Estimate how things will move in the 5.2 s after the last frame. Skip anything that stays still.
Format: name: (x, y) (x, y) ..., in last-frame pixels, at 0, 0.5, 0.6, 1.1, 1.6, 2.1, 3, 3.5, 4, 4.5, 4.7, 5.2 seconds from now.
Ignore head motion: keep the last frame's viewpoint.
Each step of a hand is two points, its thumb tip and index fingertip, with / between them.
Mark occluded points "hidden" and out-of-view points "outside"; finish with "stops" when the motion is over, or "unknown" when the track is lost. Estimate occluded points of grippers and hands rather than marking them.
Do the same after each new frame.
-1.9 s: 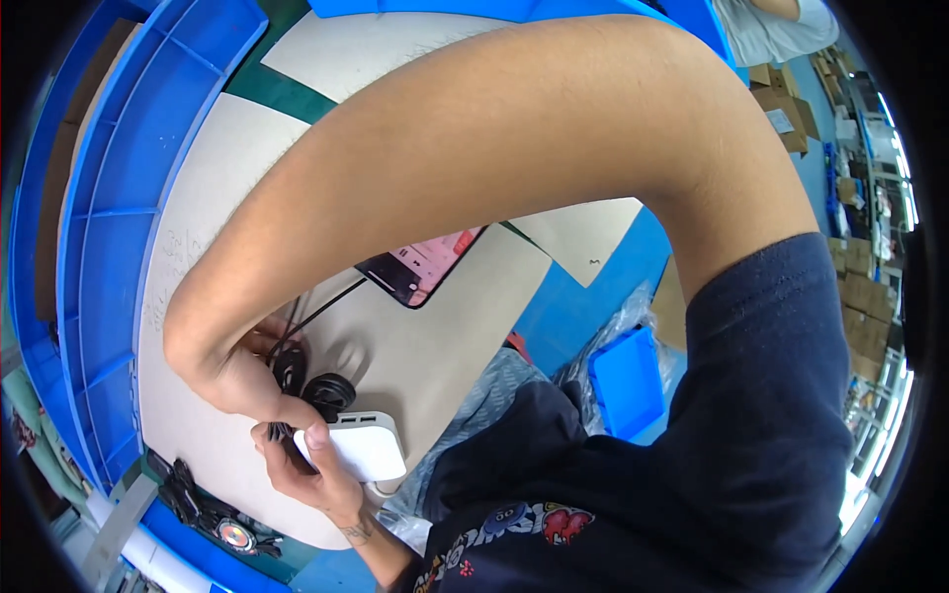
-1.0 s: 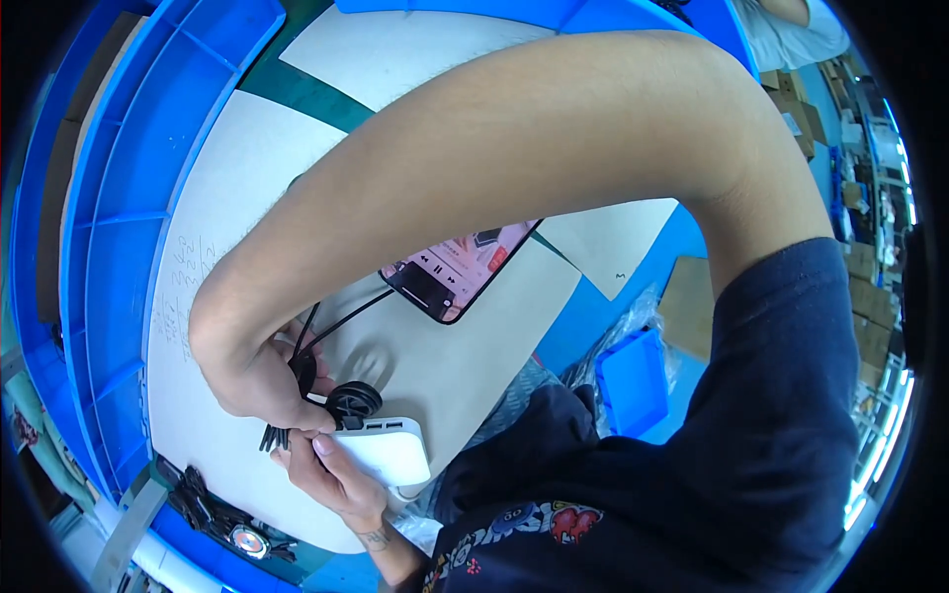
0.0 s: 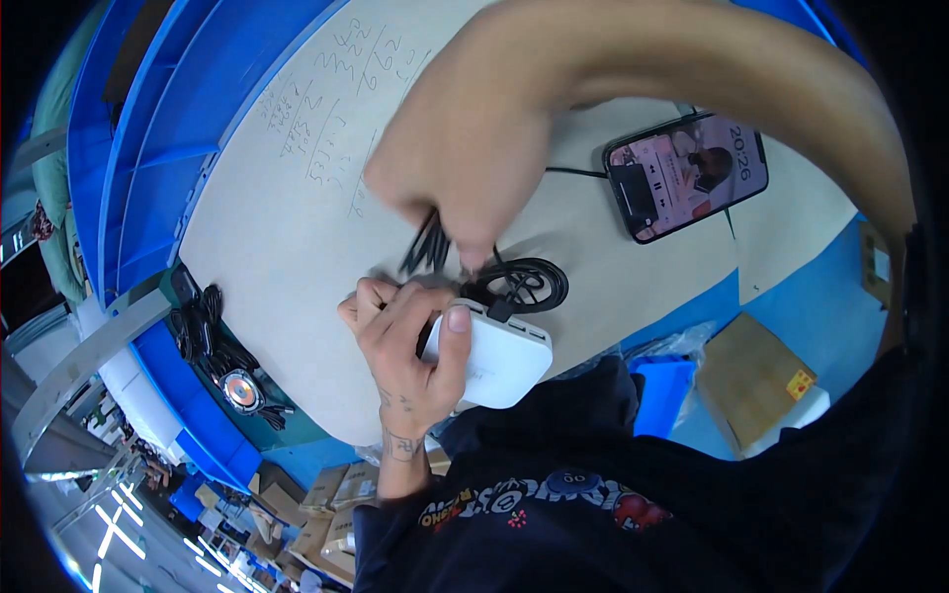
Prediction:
black smartphone: (687, 175) (687, 175) (687, 175) (687, 175) (687, 175) (687, 175) (687, 175) (719, 158) outside (455, 11) (451, 8) (425, 35)
black wireless charger with cable: (433, 242) (595, 28) (512, 16) (309, 177) (130, 105) (102, 49) hidden hidden hidden hidden hidden hidden
black wireless charger with cable: (526, 283) (526, 283) (526, 283) (526, 283) (526, 283) (526, 283) (526, 283) (537, 293) (550, 305) (508, 292) stops
left hand: (462, 307)/(459, 297) (464, 308)/(454, 297) (443, 312)/(432, 292) (218, 164)/(321, 23) unknown
right hand: (478, 238)/(488, 213) (263, 18)/(304, 43) outside/(320, 14) (101, 186)/(129, 121) unknown

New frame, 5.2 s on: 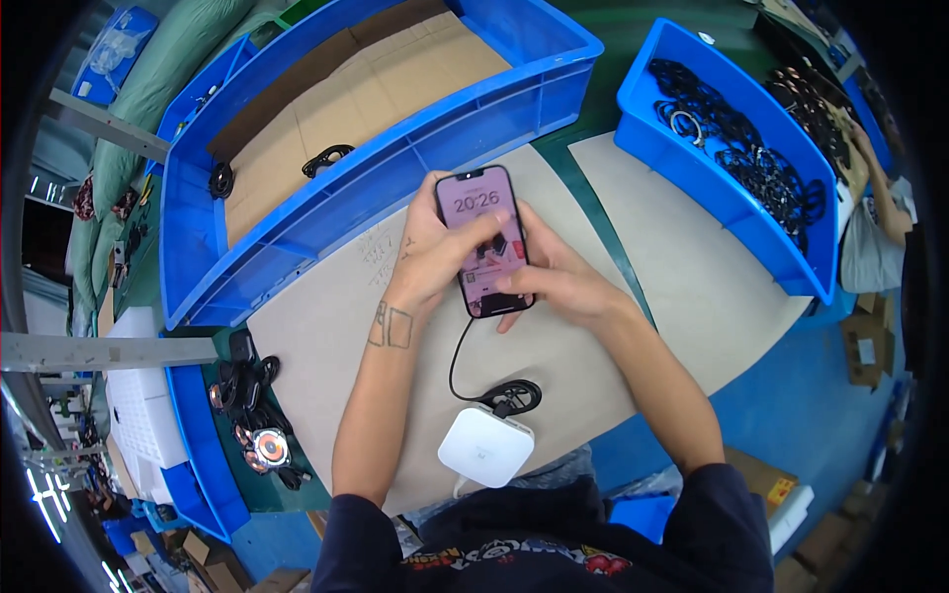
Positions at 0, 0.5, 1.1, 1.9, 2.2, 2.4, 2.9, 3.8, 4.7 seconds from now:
left hand: (493, 206)/(485, 193) (483, 204)/(480, 185) (465, 187)/(472, 190) (441, 169)/(467, 194) (466, 172)/(471, 187) (486, 197)/(481, 191) (476, 188)/(479, 189) unknown

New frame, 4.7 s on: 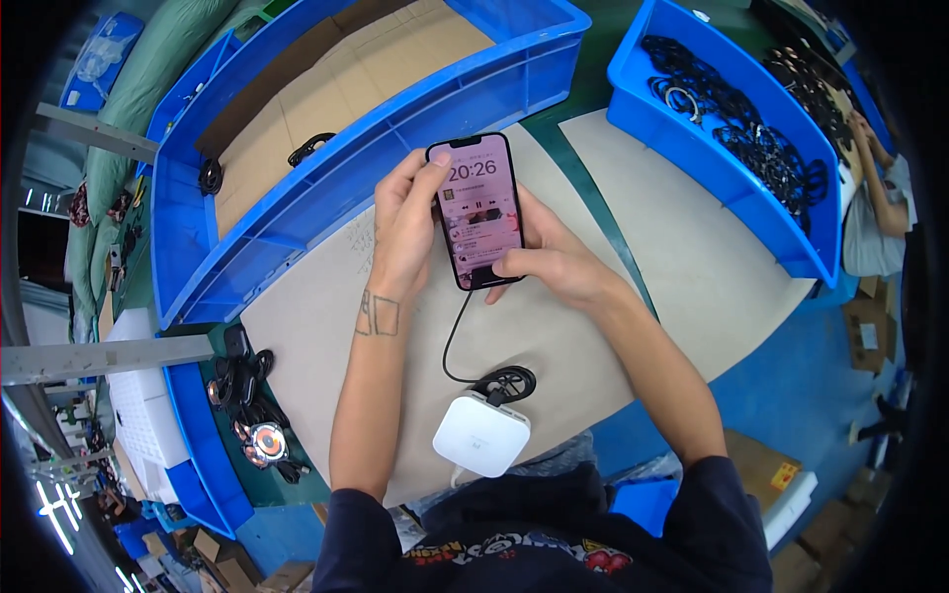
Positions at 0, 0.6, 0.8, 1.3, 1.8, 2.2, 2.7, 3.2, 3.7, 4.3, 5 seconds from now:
left hand: (444, 159)/(459, 172) (455, 168)/(462, 159) (480, 194)/(475, 157) (481, 200)/(474, 156) (485, 197)/(474, 154) (483, 201)/(472, 153) (472, 200)/(464, 156) (474, 203)/(470, 156) (480, 206)/(471, 159) (472, 205)/(465, 157) (462, 192)/(467, 159)

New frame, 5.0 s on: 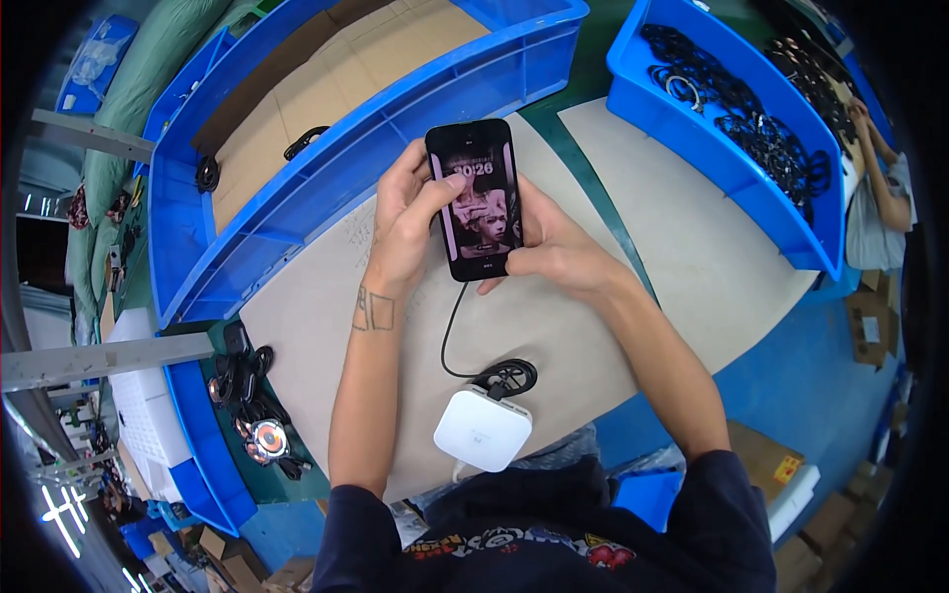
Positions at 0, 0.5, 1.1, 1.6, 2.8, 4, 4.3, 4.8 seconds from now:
black smartphone: (476, 200) (475, 200) (533, 212) (509, 235) (376, 226) (365, 251) (380, 251) (388, 241)
black wireless charger with cable: (507, 377) (506, 376) (506, 377) (502, 374) (403, 265) (410, 200) (383, 237) (440, 368)
left hand: (459, 183)/(464, 149) (458, 188)/(463, 149) (573, 219)/(524, 123) (493, 278)/(473, 192) (375, 222)/(423, 210) (335, 236)/(393, 210) (353, 235)/(402, 210) (407, 239)/(385, 209)
right hand: (507, 269)/(470, 171) (504, 270)/(468, 173) (549, 303)/(525, 198) (647, 391)/(636, 316) (370, 297)/(380, 213) (431, 190)/(407, 186) (403, 253)/(402, 226) (416, 257)/(400, 220)

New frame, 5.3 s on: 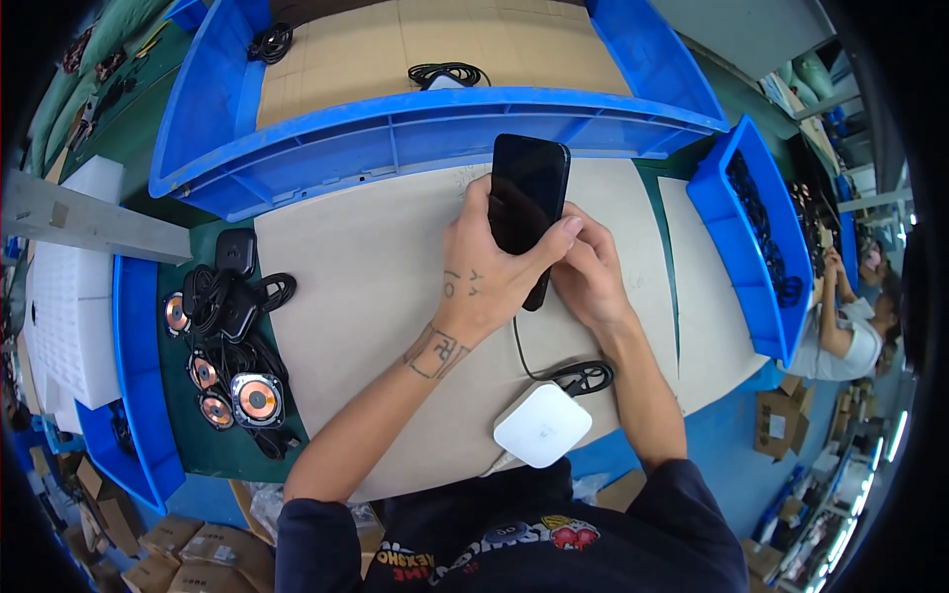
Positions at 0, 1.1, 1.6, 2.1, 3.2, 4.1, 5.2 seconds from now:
black smartphone: (526, 215) (526, 216) (527, 217) (539, 219) (436, 243) (446, 258) (446, 258)
black wireless charger with cable: (525, 356) (524, 356) (524, 357) (527, 349) (617, 216) (656, 279) (661, 276)
left hand: (565, 227)/(524, 189) (566, 226)/(524, 190) (568, 226)/(525, 191) (554, 217)/(519, 193) (458, 190)/(446, 189) (571, 440)/(549, 369) (559, 436)/(545, 376)
right hand: (550, 242)/(532, 204) (551, 242)/(532, 203) (552, 238)/(530, 201) (563, 237)/(532, 202) (627, 181)/(605, 172) (568, 390)/(577, 385) (601, 347)/(601, 355)

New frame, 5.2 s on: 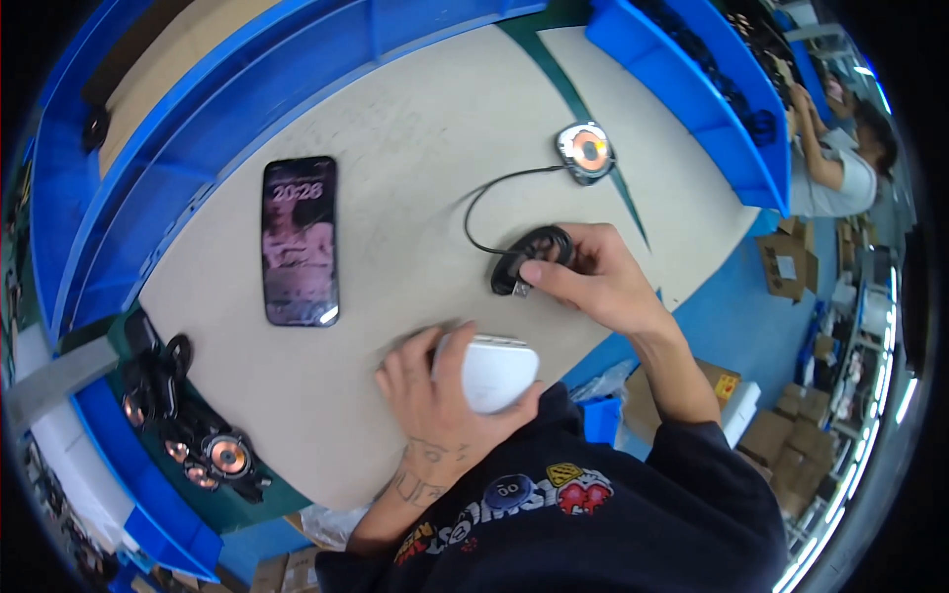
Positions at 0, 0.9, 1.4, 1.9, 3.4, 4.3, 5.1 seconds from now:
white USB power hub: (494, 372) (438, 358) stops
black wireless charger with cable: (586, 151) (565, 205) outside (170, 53) stops
black wireless charger with cable: hidden hidden hidden hidden (478, 189) (498, 118) (483, 208)
left hand: (524, 384)/(472, 327) (441, 358)/(409, 328) (361, 438)/(348, 435) (366, 425)/(353, 424) (499, 183)/(479, 168) (542, 118)/(519, 113) (475, 351)/(413, 295)
right hand: (532, 268)/(538, 276) (560, 241)/(558, 185) (195, 6)/outside (56, 150)/(34, 171) (586, 197)/(539, 122) (578, 229)/(584, 225) (528, 314)/(532, 302)

